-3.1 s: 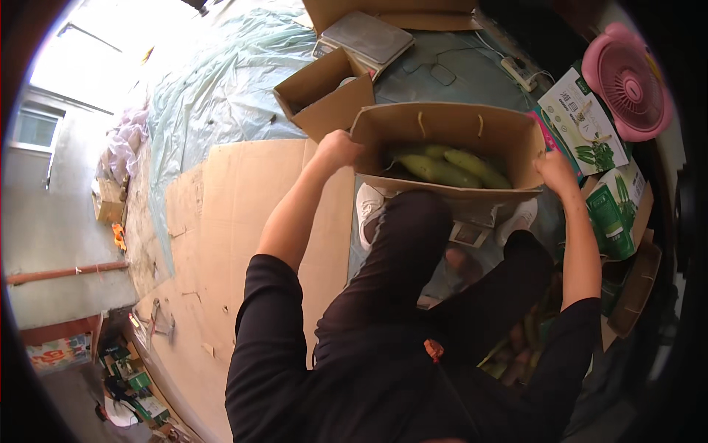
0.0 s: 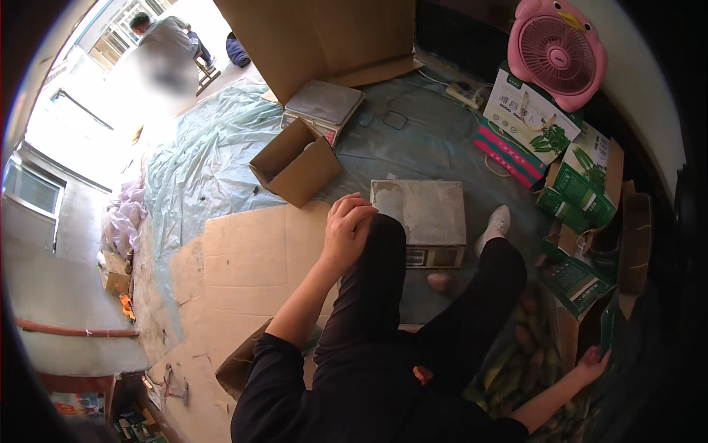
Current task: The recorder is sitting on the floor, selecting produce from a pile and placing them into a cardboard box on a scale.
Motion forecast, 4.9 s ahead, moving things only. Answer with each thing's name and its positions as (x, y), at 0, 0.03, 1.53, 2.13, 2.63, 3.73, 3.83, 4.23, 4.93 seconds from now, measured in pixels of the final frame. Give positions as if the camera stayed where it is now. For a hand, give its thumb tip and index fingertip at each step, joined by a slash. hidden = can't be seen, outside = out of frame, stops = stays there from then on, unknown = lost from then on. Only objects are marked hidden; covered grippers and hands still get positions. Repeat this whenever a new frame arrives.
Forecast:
green printed cardboard box with yellow handles: (582, 305) (582, 305) (440, 205) (423, 190) (457, 198) (463, 207) (461, 204) (461, 199) (436, 187)
brownish radish: hidden hidden hidden hidden hidden (466, 327) (466, 327) (479, 303) (521, 204)
left hand: (366, 218)/(371, 211) (366, 218)/(371, 212) (390, 251)/(399, 241) (384, 243)/(390, 239) (390, 234)/(398, 232) (383, 226)/(384, 216) (382, 228)/(384, 218) (392, 231)/(394, 226) (387, 231)/(392, 230)
right hand: (609, 349)/(608, 344) (611, 347)/(611, 341) (435, 190)/(435, 191) (460, 178)/(458, 154) (497, 181)/(501, 161) (462, 333)/(473, 332) (459, 334)/(474, 331) (461, 332)/(476, 330) (515, 226)/(533, 187)

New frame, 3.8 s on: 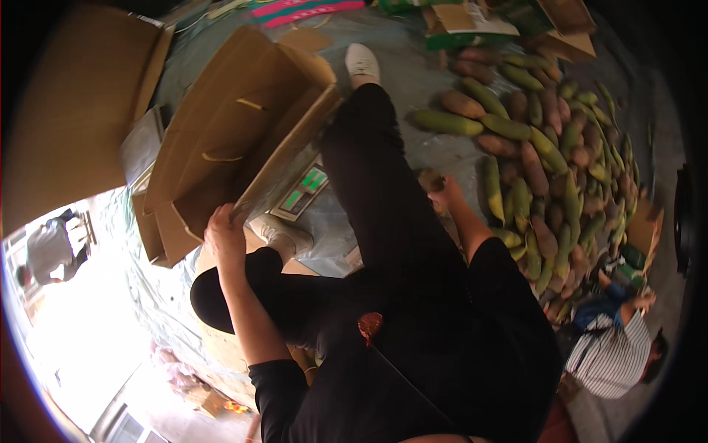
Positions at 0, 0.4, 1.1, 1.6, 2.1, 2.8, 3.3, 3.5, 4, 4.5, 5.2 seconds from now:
green printed cardboard box with yellow handles: (241, 144) (251, 140) (238, 146) (244, 142) (236, 159) (231, 146) (233, 143) (220, 152) (245, 150) (245, 146) (228, 159)
brownish radish: (430, 181) (412, 164) (281, 73) (234, 189) hidden hidden hidden hidden hidden hidden hidden
long green radish: hidden hidden hidden hidden hidden hidden hidden hidden (498, 249) (442, 49) hidden
left hand: (240, 216)/(233, 206) (248, 210)/(245, 204) (244, 216)/(248, 209) (247, 216)/(252, 209) (240, 217)/(241, 207) (233, 217)/(219, 206) (231, 214)/(218, 206) (229, 222)/(220, 211) (244, 217)/(243, 210) (242, 217)/(244, 211) (243, 212)/(235, 207)
right hand: (429, 193)/(442, 176) (432, 187)/(446, 169) (308, 101)/(264, 39) (251, 186)/(232, 178) (259, 107)/(242, 90) (467, 231)/(466, 222) (490, 260)/(505, 252) (488, 262)/(499, 253) (502, 232)/(514, 223) (430, 69)/(433, 23) (231, 148)/(229, 122)

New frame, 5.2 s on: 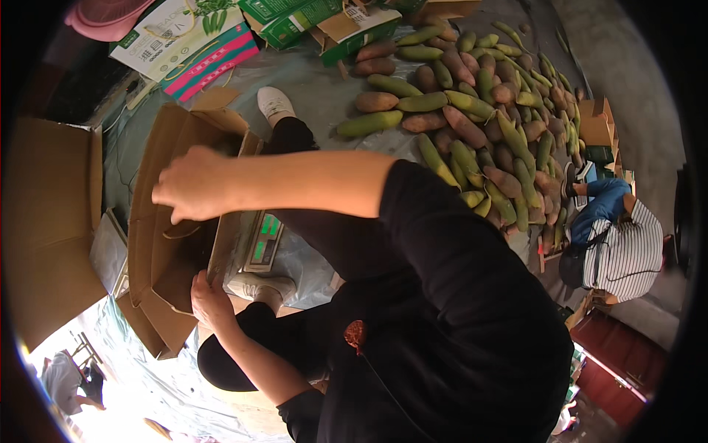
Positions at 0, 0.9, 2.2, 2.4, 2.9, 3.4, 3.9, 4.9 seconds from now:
green printed cardboard box with yellow handles: (186, 233) (184, 220) (200, 205) (196, 213) (189, 227) (183, 227) (180, 224) (194, 209)
green radish with yellow tip: (434, 161) (429, 155) (387, 159) (367, 119) (174, 237) hidden hidden (215, 223)
thick green radish: (465, 163) (465, 163) (465, 163) (465, 163) (465, 163) (465, 163) (465, 163) (446, 149)
right hand: (183, 218)/(173, 196) (432, 171)/(442, 159) (384, 181)/(389, 167) (377, 138)/(374, 117) (205, 207)/(184, 198) (183, 240)/(174, 231) (410, 124)/(408, 119) (453, 165)/(458, 146)

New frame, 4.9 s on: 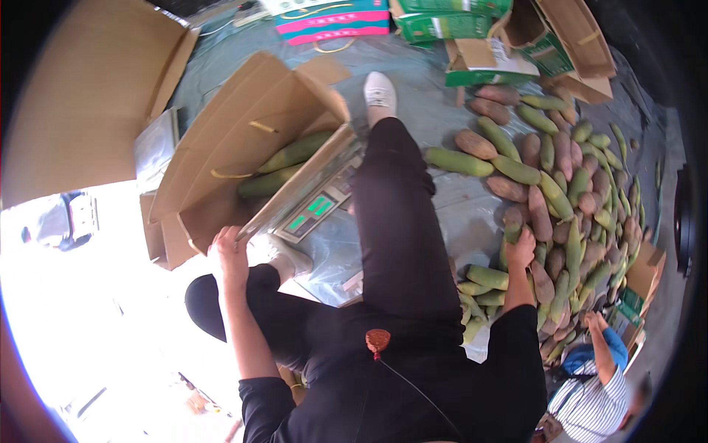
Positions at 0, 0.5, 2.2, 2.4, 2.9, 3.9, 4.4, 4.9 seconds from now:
green printed cardboard box with yellow handles: (257, 161) (257, 163) (242, 168) (240, 162) (242, 151) (251, 162) (251, 160) (241, 169)
thick green radish: (513, 225) (513, 159) (292, 151) stops
green radish: (488, 277) (488, 277) (488, 277) (488, 277) (493, 279) (424, 123) (223, 211) hidden
left hand: (243, 239)/(241, 233) (250, 236)/(251, 231) (243, 233)/(237, 226) (240, 230)/(231, 217) (243, 230)/(234, 221) (248, 235)/(247, 228) (248, 232)/(244, 221) (243, 233)/(240, 223)
right hand: (511, 242)/(524, 227) (517, 166)/(543, 144) (438, 103)/(437, 91) (496, 215)/(499, 208) (488, 282)/(488, 270) (440, 133)/(462, 81) (236, 212)/(225, 188) (450, 140)/(457, 118)

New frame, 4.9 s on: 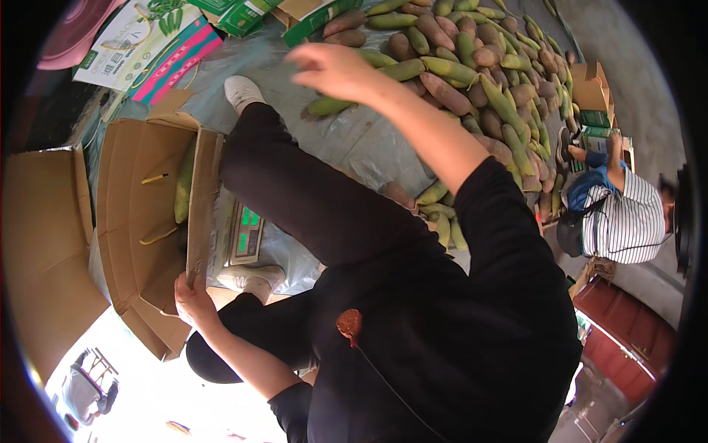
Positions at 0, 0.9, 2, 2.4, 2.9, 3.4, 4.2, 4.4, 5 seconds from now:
green radish: hidden hidden (450, 195) (440, 154) (160, 83) hidden hidden hidden hidden
left hand: (197, 279)/(190, 273) (474, 390)/(504, 391) (354, 432)/outside (299, 376)/(315, 377) (211, 269)/(175, 257) stops
right hand: (294, 81)/(292, 61) (439, 221)/(440, 205) (448, 207)/(450, 185) (449, 154)/(459, 129) (189, 91)/(190, 31) (347, 112)/(342, 101) (463, 165)/(465, 155) (459, 168)/(459, 158) (432, 173)/(434, 164)

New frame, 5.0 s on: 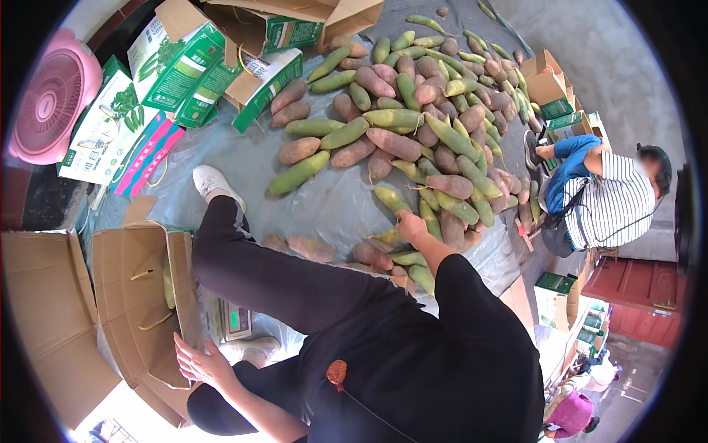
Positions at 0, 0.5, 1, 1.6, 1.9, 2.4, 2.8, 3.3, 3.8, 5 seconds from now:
green printed cardboard box with yellow handles: (149, 312) (148, 322) (146, 325) (152, 315) (149, 311) (150, 308) (148, 311) (150, 320) (149, 335) (151, 318)
pale green radish with thin root: (403, 230) (389, 204) (162, 227) hidden hidden hidden (172, 288) (172, 288) hidden hidden
reddish-purple radish: (449, 185) (449, 185) (449, 185) (449, 185) (449, 185) (451, 185) (441, 183) (320, 159) (124, 287) (164, 271)
left hand: (204, 343)/(173, 335) (213, 343)/(176, 334) (217, 336)/(180, 328) (207, 340)/(175, 332) (206, 339)/(173, 333) (203, 343)/(173, 336) (213, 344)/(179, 335) (214, 340)/(179, 331) (214, 339)/(179, 331) (208, 342)/(176, 334)
right hand: (397, 224)/(398, 214) (386, 176)/(379, 172) (116, 211)/(108, 192) (335, 199)/(334, 196) (391, 215)/(390, 211) (439, 182)/(440, 178) (437, 187)/(436, 181) (322, 159)/(319, 129) (138, 294)/(102, 283) (361, 269)/(364, 260)

